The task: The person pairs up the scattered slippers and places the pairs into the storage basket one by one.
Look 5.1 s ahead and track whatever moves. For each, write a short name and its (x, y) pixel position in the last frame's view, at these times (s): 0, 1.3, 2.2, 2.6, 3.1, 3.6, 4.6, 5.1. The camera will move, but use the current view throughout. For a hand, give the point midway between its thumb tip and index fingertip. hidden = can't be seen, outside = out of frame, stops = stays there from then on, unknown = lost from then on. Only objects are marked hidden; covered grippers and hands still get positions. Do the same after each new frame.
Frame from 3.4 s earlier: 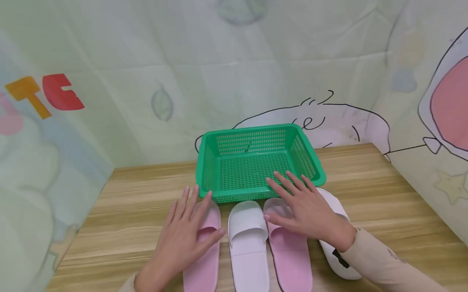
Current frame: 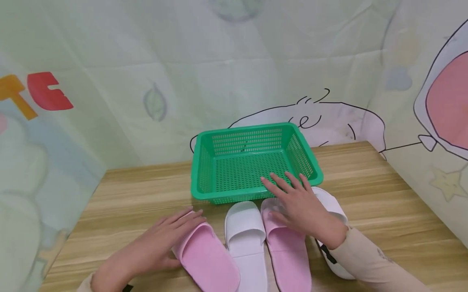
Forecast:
pink slipper: (204, 255) (220, 238) (222, 236) (221, 235) (223, 232) (225, 231) (225, 230) (229, 229)
pink slipper: (286, 247) (286, 247) (286, 247) (288, 245) (289, 245) (286, 248) (279, 232) (282, 230)
left hand: (188, 240) (195, 231) (197, 230) (196, 230) (199, 227) (201, 226) (202, 224) (205, 223)
right hand: (257, 195) (275, 209) (280, 224) (282, 224) (284, 220) (285, 225) (281, 225) (277, 226)

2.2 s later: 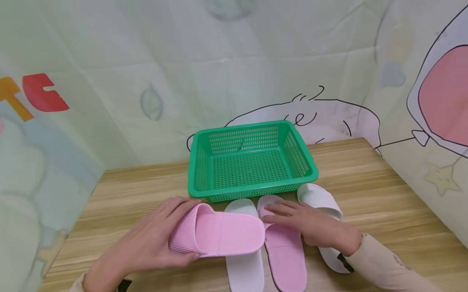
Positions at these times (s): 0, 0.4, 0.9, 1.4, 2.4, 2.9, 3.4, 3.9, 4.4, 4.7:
pink slipper: (217, 233) (217, 232) (218, 229) (220, 228) (220, 227) (224, 225) (228, 224) (234, 223) (238, 223) (239, 221)
pink slipper: (283, 242) (283, 241) (284, 241) (280, 243) (273, 228) (276, 225) (277, 223) (270, 221) (267, 221) (265, 221)
left hand: (193, 227) (192, 227) (195, 224) (197, 223) (197, 221) (201, 220) (206, 221) (212, 220) (217, 219) (218, 217)
right hand: (276, 220) (278, 220) (280, 216) (279, 221) (275, 221) (271, 222) (266, 220) (258, 221) (257, 220) (254, 219)

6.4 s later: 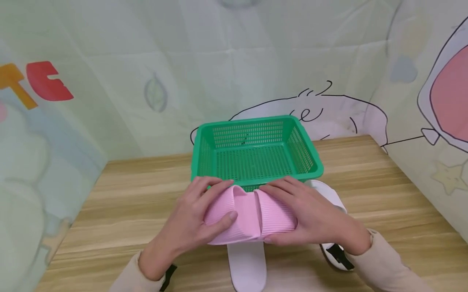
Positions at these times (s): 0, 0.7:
pink slipper: (267, 216) (285, 211)
left hand: (227, 197) (214, 194)
right hand: (253, 212) (270, 208)

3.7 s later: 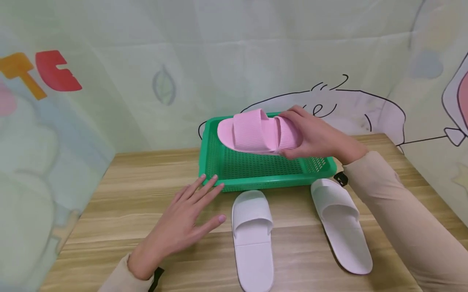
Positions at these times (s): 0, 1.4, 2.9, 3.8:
pink slipper: (257, 133) (252, 136) (252, 147) (252, 147)
pink slipper: (282, 135) (266, 135) (268, 149) (267, 148)
right hand: (270, 136) (254, 134) (257, 148) (258, 148)

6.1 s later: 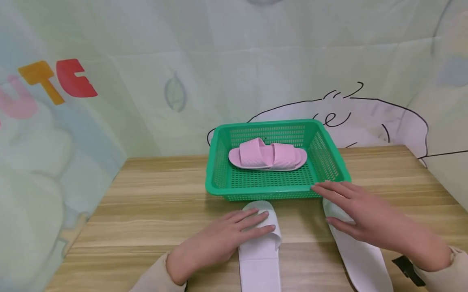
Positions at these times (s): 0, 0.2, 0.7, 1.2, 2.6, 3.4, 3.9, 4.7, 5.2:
left hand: (245, 229) (247, 230) (248, 231) (248, 231) (236, 243) (235, 244) stops
right hand: (309, 204) (307, 204) (306, 205) (305, 205) (305, 204) (305, 204) (305, 204) (310, 201) (325, 223)

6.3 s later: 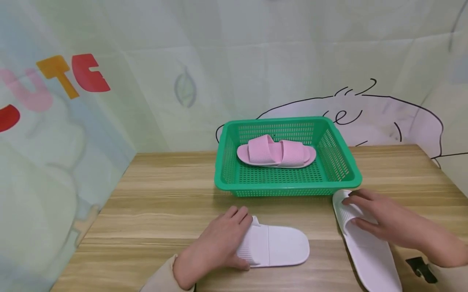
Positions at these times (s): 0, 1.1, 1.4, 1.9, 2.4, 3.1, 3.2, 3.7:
white slipper: (262, 245) (262, 245) (261, 245) (261, 245) (261, 245) (262, 239) (265, 236) (276, 235)
white slipper: (366, 239) (356, 240) (355, 241) (352, 242) (350, 241) (350, 240) (349, 238) (342, 241)
left hand: (242, 242) (241, 242) (242, 243) (242, 243) (241, 242) (242, 231) (243, 230) (250, 228)
right hand: (335, 214) (344, 216) (354, 231) (347, 232) (343, 235) (346, 233) (347, 232) (339, 233)

